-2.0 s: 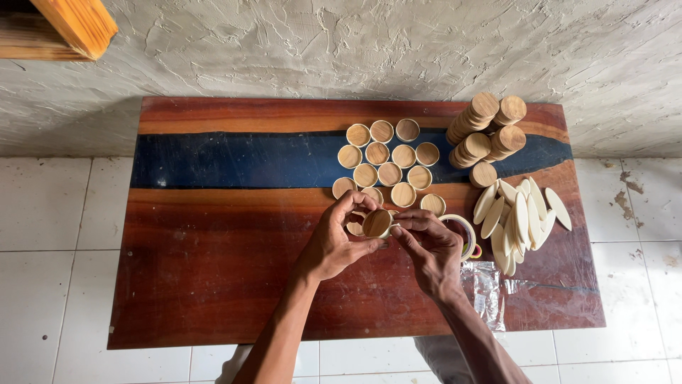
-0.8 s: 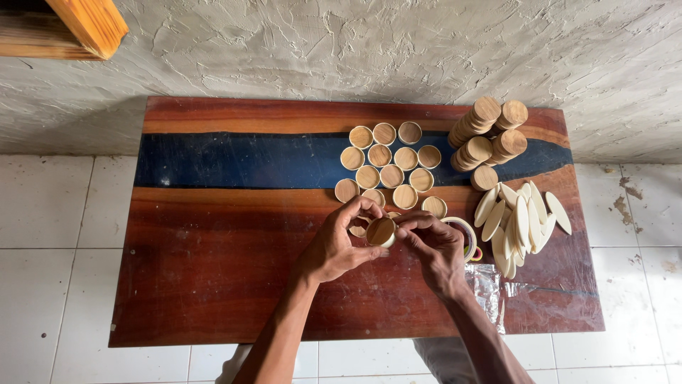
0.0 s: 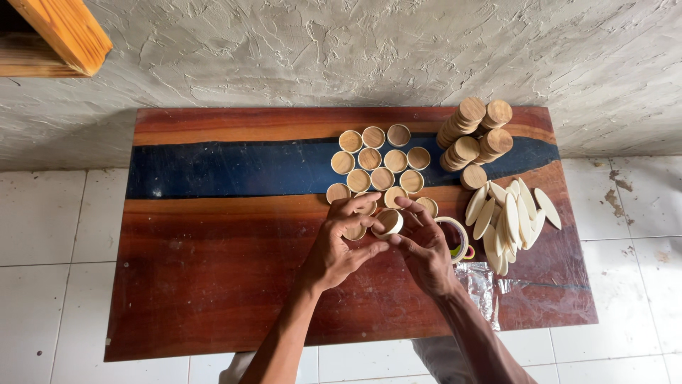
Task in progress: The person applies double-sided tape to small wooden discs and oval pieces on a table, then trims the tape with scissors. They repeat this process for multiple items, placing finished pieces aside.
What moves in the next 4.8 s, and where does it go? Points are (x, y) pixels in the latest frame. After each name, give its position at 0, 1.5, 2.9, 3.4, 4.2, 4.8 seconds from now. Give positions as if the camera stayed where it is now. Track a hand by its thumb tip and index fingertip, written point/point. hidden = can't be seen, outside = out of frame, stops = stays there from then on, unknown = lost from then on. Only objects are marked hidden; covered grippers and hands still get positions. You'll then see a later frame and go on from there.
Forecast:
wooden disc with taped rim: (388, 222) (451, 186) (435, 190) stops
round wooden disc: (474, 176) hidden (363, 232) (339, 210) (333, 210) (331, 217)
roll of double-sided tape: (448, 239) (448, 239) (448, 239) (445, 229) (372, 194) (373, 198)
left hand: (392, 248)/(383, 231) (345, 204)/(342, 213) (365, 218)/(369, 205) (340, 210)/(334, 189) (356, 202)/(353, 182) (352, 199)/(354, 200)
right hand: (391, 237)/(397, 200) (442, 194)/(469, 176) (371, 262)/(383, 220) (434, 244)/(444, 242) (371, 212)/(363, 211) (366, 219)/(361, 215)

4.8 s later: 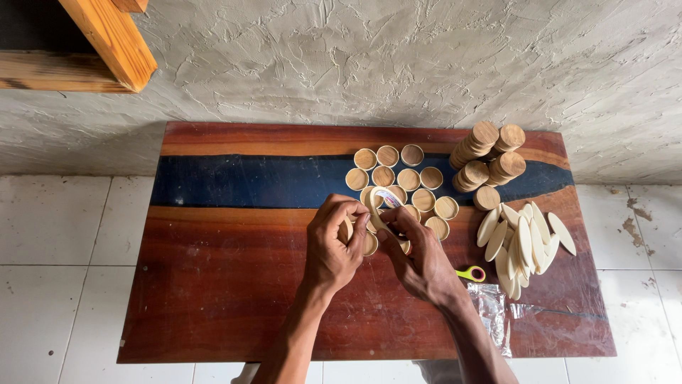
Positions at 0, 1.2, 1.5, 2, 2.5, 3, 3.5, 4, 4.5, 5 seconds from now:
round wooden disc: (345, 229) (358, 235) (356, 230) (352, 226) (355, 232) (353, 232) (359, 217) (362, 215) (367, 214) (369, 214)
roll of double-sided tape: (388, 211) (388, 254) (390, 247) (404, 216) (400, 218) (398, 228) (380, 241) (383, 236) (391, 236) (392, 236)
left hand: (367, 212)/(368, 214) (385, 230)/(388, 236) (381, 221)/(384, 223) (400, 229)/(379, 209) (380, 217)/(382, 222) (372, 215)/(376, 221) (353, 222)/(357, 212) (358, 220)/(367, 213) (361, 219)/(369, 214) (363, 216)/(371, 214)
right hand: (380, 232)/(375, 228) (406, 216)/(386, 212) (402, 232)/(405, 250) (399, 223)/(401, 229) (385, 225)/(392, 227) (392, 221)/(384, 215) (379, 225)/(372, 234) (383, 224)/(375, 218) (386, 223)/(378, 216) (388, 223)/(380, 213)

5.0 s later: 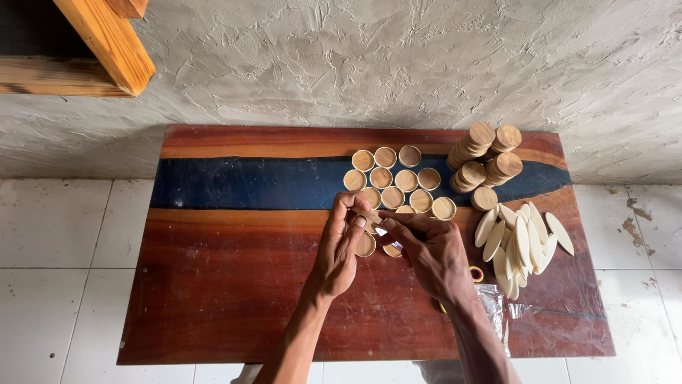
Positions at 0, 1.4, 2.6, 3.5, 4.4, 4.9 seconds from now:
left hand: (360, 217)/(368, 215) (363, 215)/(374, 212) (376, 216)/(368, 195) (384, 220)/(359, 192) (372, 213)/(350, 196) (371, 215)/(350, 197)
right hand: (385, 224)/(377, 214) (385, 222)/(380, 214) (385, 220)/(383, 218) (385, 225)/(390, 215) (382, 225)/(393, 249) (378, 224)/(388, 246)

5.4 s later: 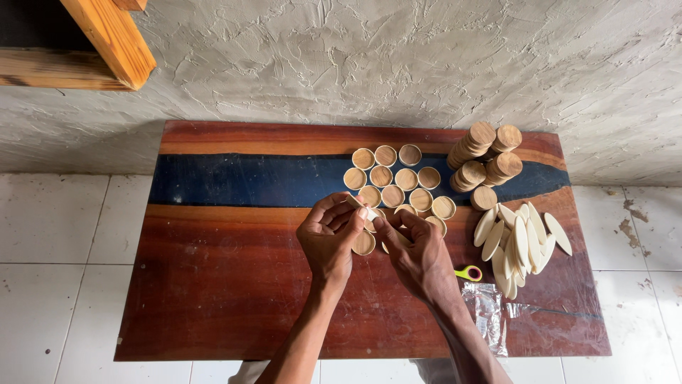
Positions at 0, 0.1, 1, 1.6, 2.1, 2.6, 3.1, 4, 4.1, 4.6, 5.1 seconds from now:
left hand: (367, 210)/(350, 194) (368, 211)/(350, 195) (373, 211)/(352, 194) (390, 220)/(364, 191) (366, 205)/(346, 187) (367, 203)/(353, 193) (367, 203)/(356, 197) (364, 202)/(353, 189) (363, 202)/(356, 191) (379, 217)/(356, 183) (361, 204)/(346, 187)

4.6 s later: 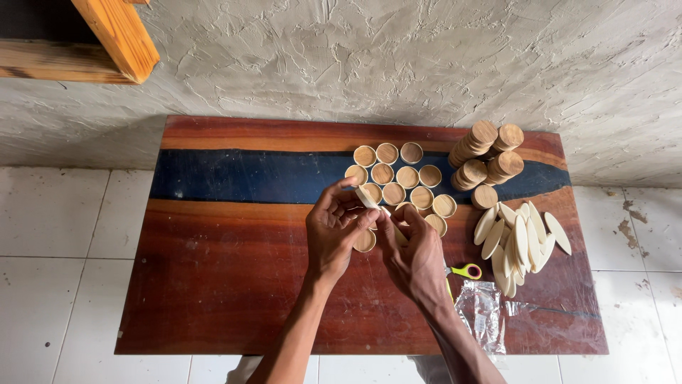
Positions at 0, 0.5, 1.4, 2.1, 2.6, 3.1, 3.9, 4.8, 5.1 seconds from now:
round wooden disc: (367, 198) (353, 193) (358, 196) (368, 195) (351, 196) stops
left hand: (381, 214)/(358, 180) (363, 201)/(348, 184) (368, 200)/(360, 188) (381, 209)/(362, 187) (369, 197)/(351, 191) (368, 198)/(354, 199) (363, 198)/(351, 190) (366, 195)/(352, 197) (366, 196)/(354, 200)

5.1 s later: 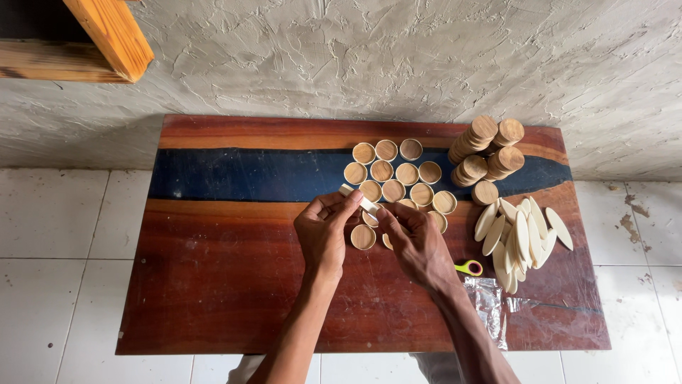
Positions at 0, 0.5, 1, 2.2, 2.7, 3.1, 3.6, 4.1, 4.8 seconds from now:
round wooden disc: (350, 193) (351, 193) (358, 191) (367, 192) (367, 191) (350, 187) (353, 190) (355, 190) (356, 197)
roll of double-sided tape: (388, 222) (391, 222) (396, 224) (396, 223) (400, 225) (394, 218) (395, 210) (395, 212) (388, 219)
left hand: (364, 194)/(352, 197) (364, 193)/(355, 197) (363, 193)/(352, 182) (388, 210)/(362, 191) (389, 211)/(358, 175) (363, 198)/(342, 175) (363, 197)/(348, 183) (365, 197)/(351, 187) (368, 194)/(358, 199)

